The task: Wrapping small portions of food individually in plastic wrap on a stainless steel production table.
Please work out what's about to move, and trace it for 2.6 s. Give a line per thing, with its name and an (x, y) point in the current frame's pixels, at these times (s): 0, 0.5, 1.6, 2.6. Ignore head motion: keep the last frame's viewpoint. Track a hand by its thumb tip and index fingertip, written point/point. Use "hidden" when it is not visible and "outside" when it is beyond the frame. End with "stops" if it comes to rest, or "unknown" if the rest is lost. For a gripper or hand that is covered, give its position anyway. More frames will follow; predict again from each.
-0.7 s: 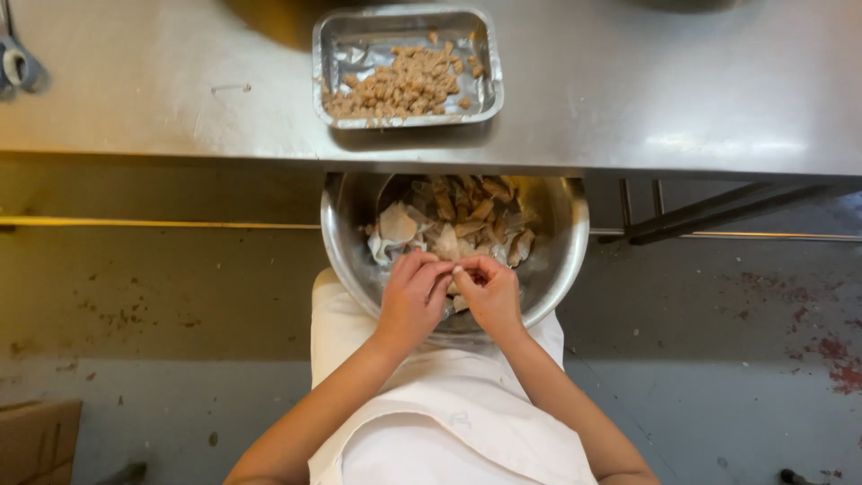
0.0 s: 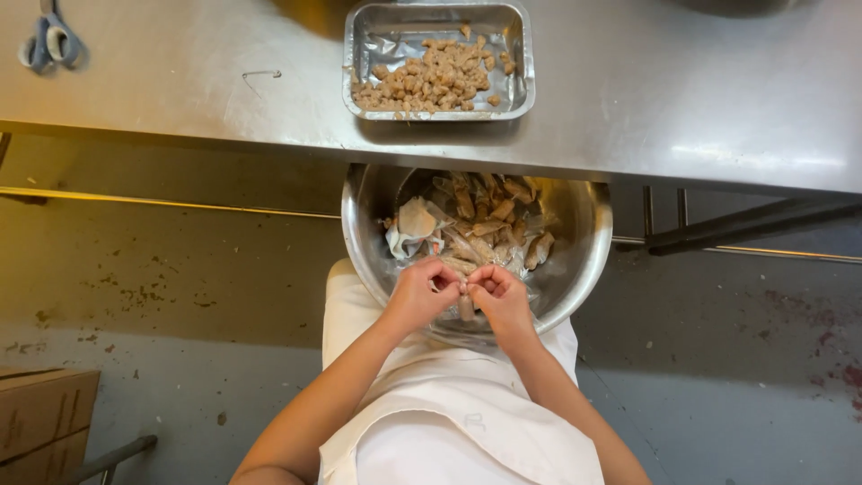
small plastic-wrapped food portion: (466, 302) (467, 291) (461, 263) (616, 78)
white cloth with colorful print: (411, 226) (411, 226) (429, 260) (418, 246)
left hand: (460, 287)/(456, 282) (463, 282)/(461, 282) (419, 239)/(405, 200) outside
right hand: (468, 285)/(467, 276) (465, 287)/(458, 282) (468, 249)/(458, 244) (604, 101)/(617, 85)

